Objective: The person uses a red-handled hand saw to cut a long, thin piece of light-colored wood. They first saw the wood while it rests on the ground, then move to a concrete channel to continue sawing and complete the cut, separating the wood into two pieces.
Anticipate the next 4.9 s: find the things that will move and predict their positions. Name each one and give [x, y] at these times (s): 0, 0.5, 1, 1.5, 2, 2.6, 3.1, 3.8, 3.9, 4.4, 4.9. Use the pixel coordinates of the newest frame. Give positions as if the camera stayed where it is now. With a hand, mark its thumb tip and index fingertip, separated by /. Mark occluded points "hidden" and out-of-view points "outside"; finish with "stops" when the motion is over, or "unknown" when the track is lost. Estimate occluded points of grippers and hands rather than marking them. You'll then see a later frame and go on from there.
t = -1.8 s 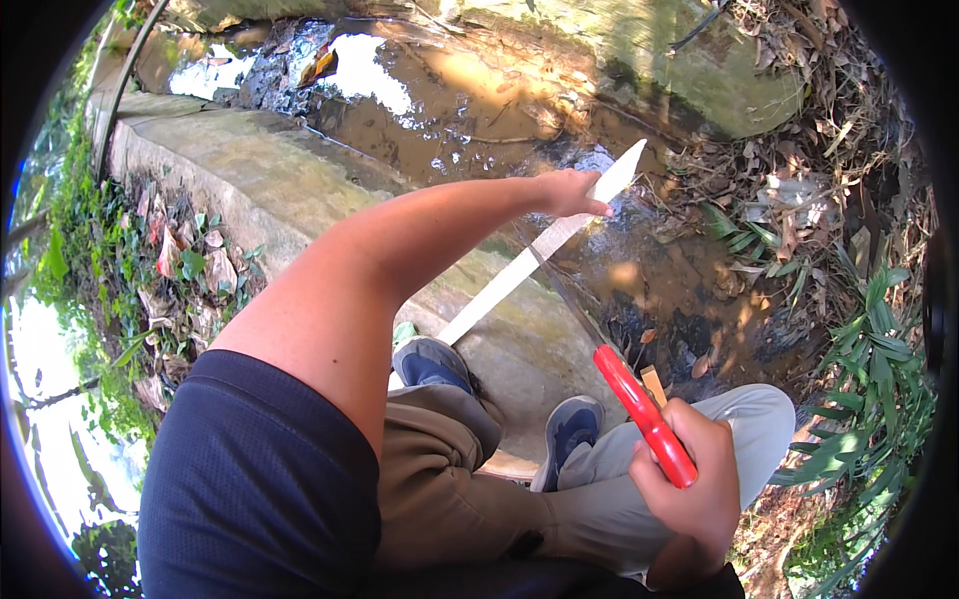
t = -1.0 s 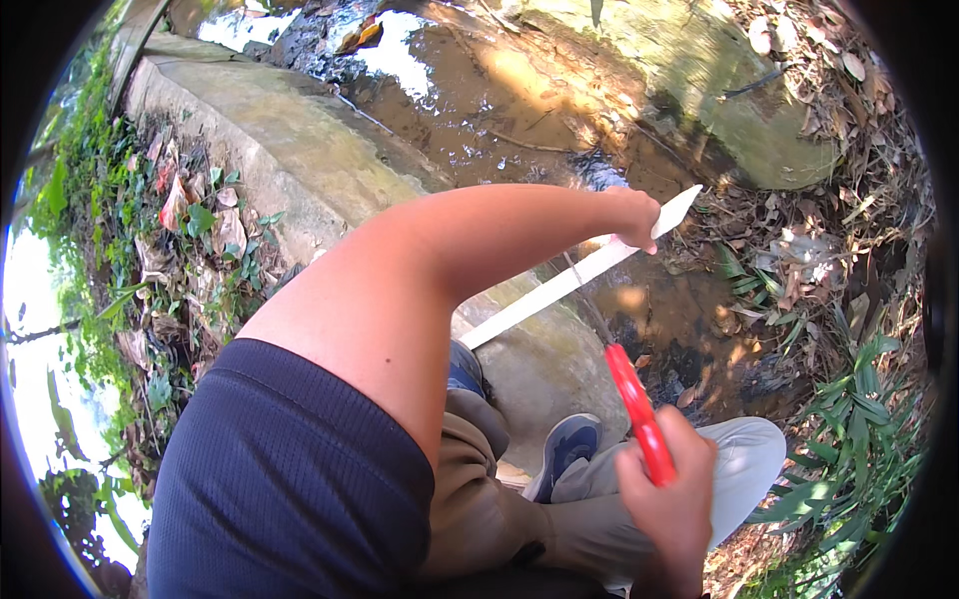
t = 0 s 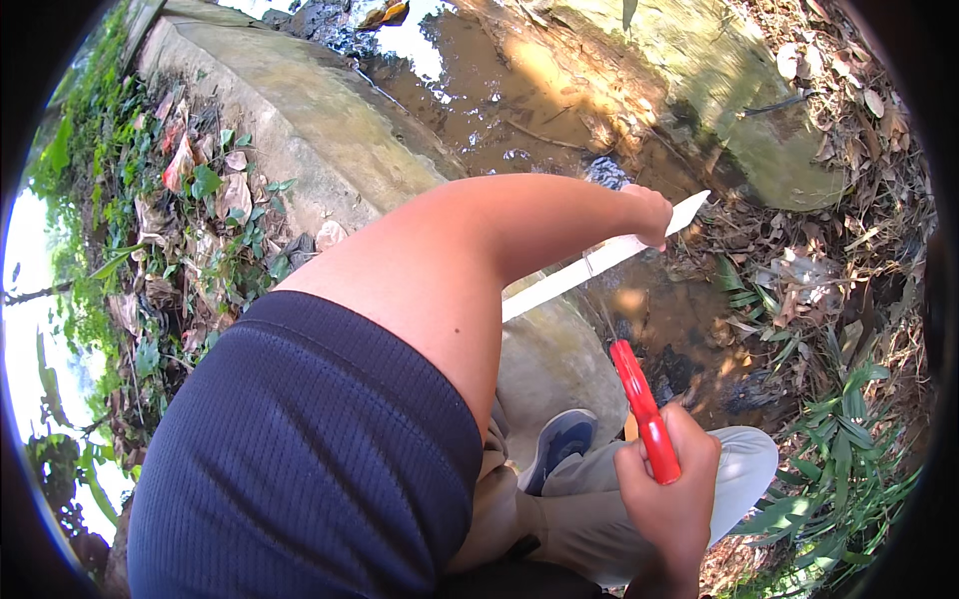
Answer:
red-handled hand saw: [620, 350] [650, 377] [664, 412] [675, 398] [637, 382] [622, 342] [656, 393] [624, 345] [656, 392] [659, 411] [618, 335]
long thin wood strip: [530, 298] [530, 296] [533, 295] [531, 300] [528, 309] [529, 305] [539, 311] [556, 322] [550, 317] [546, 316] [556, 319]
right hand: [640, 442]/[660, 453] [655, 471]/[675, 485] [661, 492]/[674, 502] [682, 498]/[695, 504] [643, 478]/[661, 482] [623, 450]/[648, 446] [658, 480]/[676, 484] [614, 436]/[633, 437] [654, 487]/[671, 489] [661, 492]/[677, 489] [614, 432]/[631, 429]

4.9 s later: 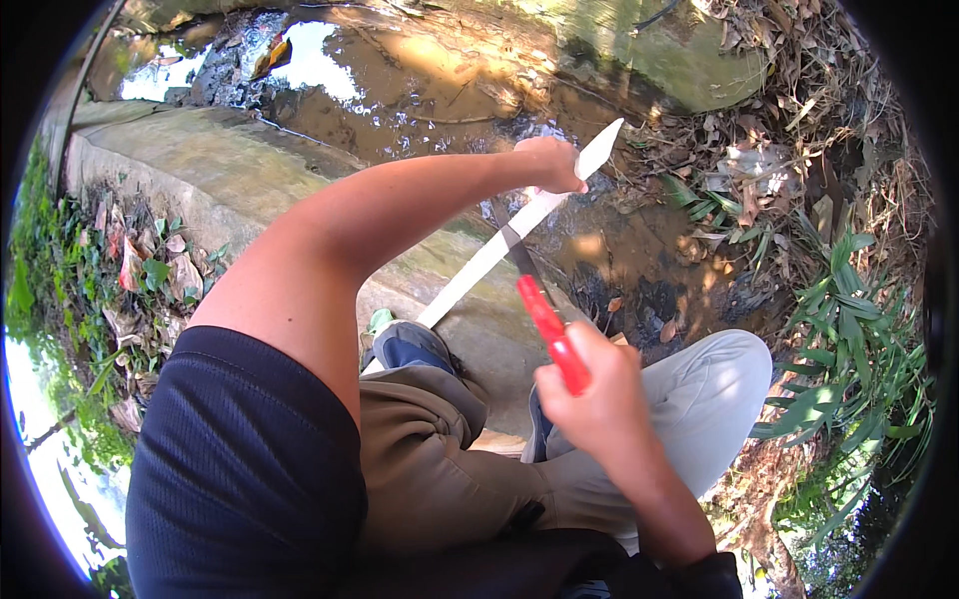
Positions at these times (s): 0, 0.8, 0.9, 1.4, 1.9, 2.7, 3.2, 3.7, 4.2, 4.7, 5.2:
red-handled hand saw: [527, 286] [531, 278] [553, 295] [602, 279] [581, 191] [511, 13] [665, 40] [643, 38] [627, 104] [589, 53] [551, 87]
long thin wood strip: [454, 292] [447, 287] [469, 486] stops
short pointed wood piece: hidden hidden [557, 198] [551, 51] outside [368, 12] [508, 5] [483, 1] [533, 91] [460, 122] [434, 127]
left hand: [584, 191]/[563, 173] [592, 204]/[578, 184] [585, 198]/[565, 187] [561, 29]/[541, 39] outside outside outside/[519, 11] outside/[489, 10] [501, 108]/[477, 19] [510, 161]/[455, 125] [467, 159]/[432, 134]
right hand: [558, 381]/[575, 374] [561, 356]/[581, 356] [584, 386]/[607, 386] [621, 416]/[651, 406] [515, 211]/[527, 196] [547, 151]/[578, 133] [624, 157]/[667, 144] [622, 166]/[648, 149] [636, 166]/[663, 166] [659, 153]/[661, 121] [618, 139]/[601, 116]

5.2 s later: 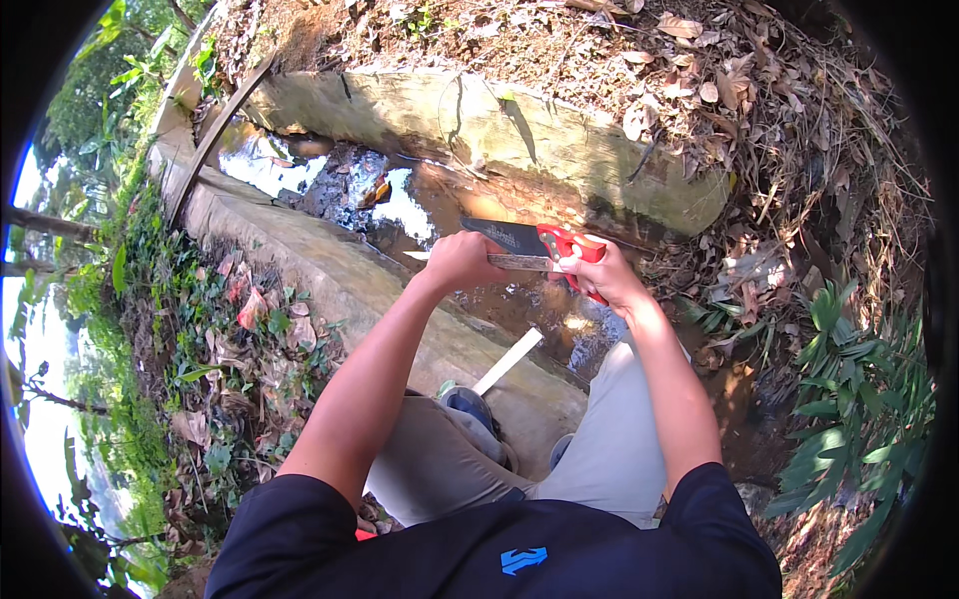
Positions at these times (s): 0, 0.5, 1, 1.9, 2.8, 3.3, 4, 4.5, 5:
red-handled hand saw: [536, 243] [557, 238] [474, 333] [459, 341] [413, 312] [385, 314] [457, 359] [467, 317] [430, 325]
short pointed wood piece: [491, 261] [396, 286] [401, 330] stops
left hand: [506, 277]/[492, 265] [413, 274]/[406, 283] [401, 329]/[395, 323] [395, 315]/[391, 320] stops
right hand: [563, 262]/[561, 253] [567, 277]/[580, 288] [496, 367]/[510, 368] [481, 377]/[494, 376] [432, 342]/[446, 341] [394, 347]/[409, 340] [479, 393]/[488, 390] [489, 356]/[500, 358] [452, 357]/[464, 359]

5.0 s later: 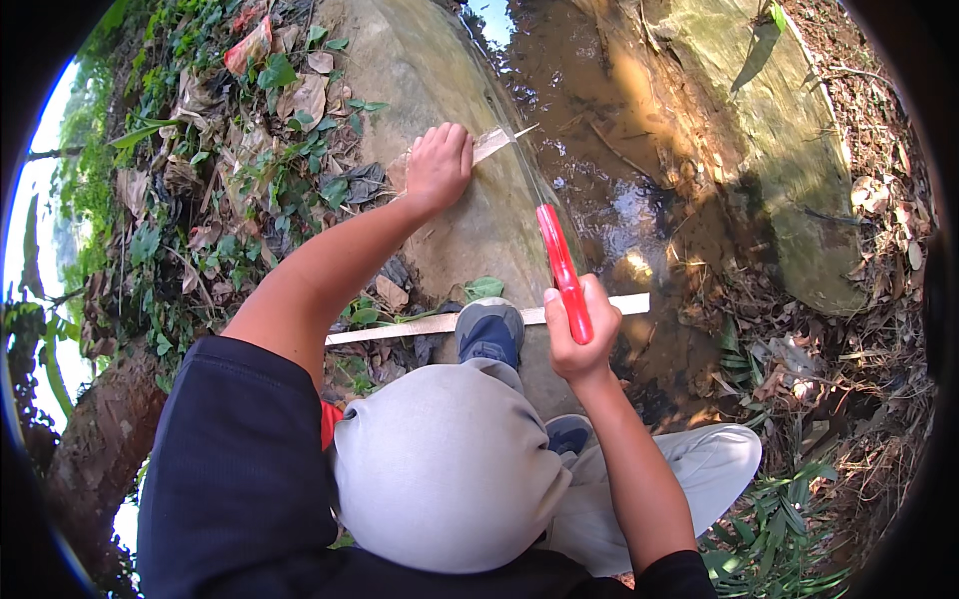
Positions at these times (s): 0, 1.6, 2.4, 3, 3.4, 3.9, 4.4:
red-handled hand saw: [545, 214] [543, 222] [676, 344] [564, 213] [576, 232] [570, 247] [575, 243]
short pointed wood piece: [465, 159] [470, 154] [471, 160] [454, 166] [450, 172] [461, 157] [465, 169]
left hand: [472, 141]/[464, 141] [469, 139]/[460, 137] [482, 138]/[473, 138] [478, 142]/[469, 133] [493, 155]/[476, 147] [486, 153]/[470, 140] [493, 164]/[480, 155]
right hand: [552, 293]/[569, 309] [517, 346]/[559, 353] [666, 489]/[687, 488] [571, 295]/[582, 312] [583, 314]/[592, 326] [582, 336]/[596, 344] [592, 333]/[612, 340]

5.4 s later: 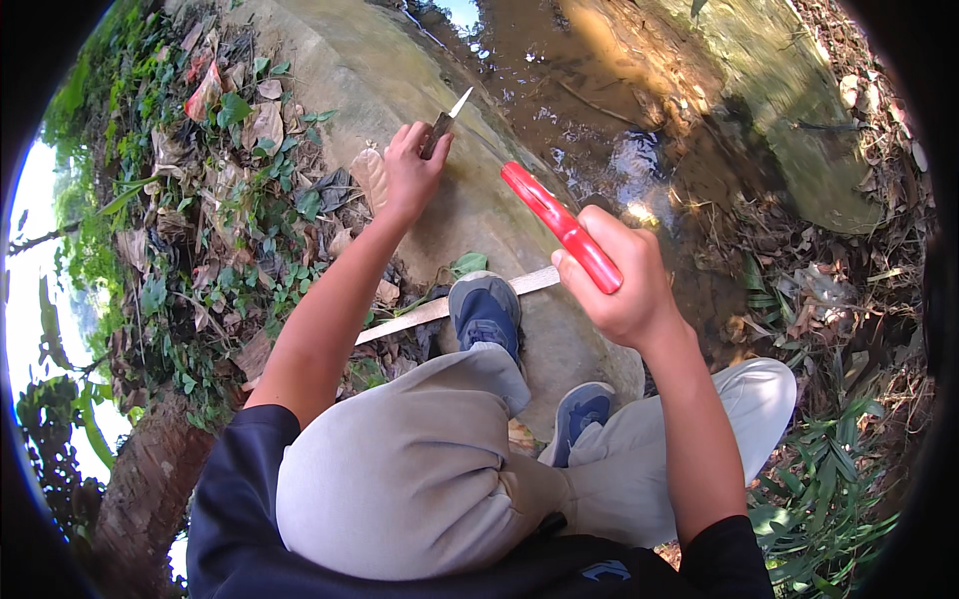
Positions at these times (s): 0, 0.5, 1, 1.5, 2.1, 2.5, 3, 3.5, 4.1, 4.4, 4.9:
red-handled hand saw: [512, 174] [529, 194] [562, 225] [633, 265] [660, 358] [697, 380] [716, 385] [708, 389] [702, 390] [699, 369] [708, 355]
short pointed wood piece: [429, 144] [437, 154] [444, 157] [438, 172] [526, 247] [554, 246] [591, 265] [598, 243] [587, 240] stops
left hand: [450, 137]/[433, 138] [460, 146]/[443, 145] [462, 150]/[447, 139] [461, 169]/[453, 172] [572, 248]/[555, 228] [601, 255]/[590, 226] [632, 279]/[639, 241] [624, 233]/[632, 209] [603, 265]/[595, 236] [601, 262]/[594, 239] [602, 263]/[604, 242]
right hand: [566, 266]/[590, 261] [572, 284]/[595, 279] [606, 318]/[628, 316] [657, 382]/[679, 379] [666, 443]/[678, 444] [686, 467]/[696, 467] [696, 472]/[705, 470] [693, 464]/[701, 467] [690, 467]/[701, 472] [692, 451]/[705, 458] [706, 434]/[717, 441]

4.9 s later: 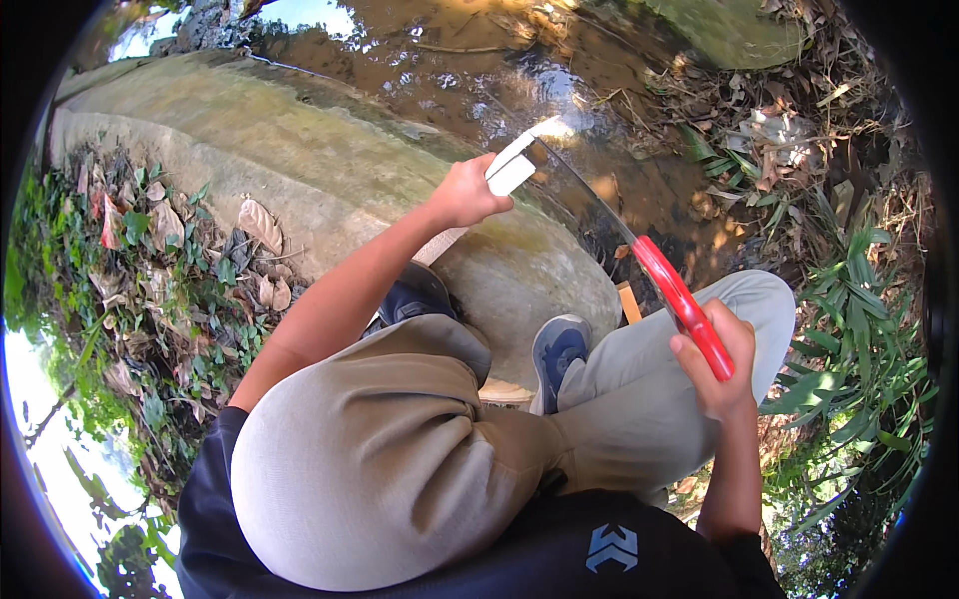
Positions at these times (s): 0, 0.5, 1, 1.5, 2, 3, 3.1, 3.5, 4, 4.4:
red-handled hand saw: [641, 247] [650, 256] [664, 277] [665, 271] [652, 243] [654, 249] [652, 234] [633, 252] [618, 225] [635, 258]
right hand: [676, 339]/[693, 342] [686, 353]/[703, 359] [699, 376]/[718, 383] [705, 367]/[725, 371] [689, 350]/[712, 355] [690, 339]/[705, 345] [694, 325]/[710, 331] [663, 338]/[683, 346] [658, 313]/[668, 317] [671, 347]/[685, 350]

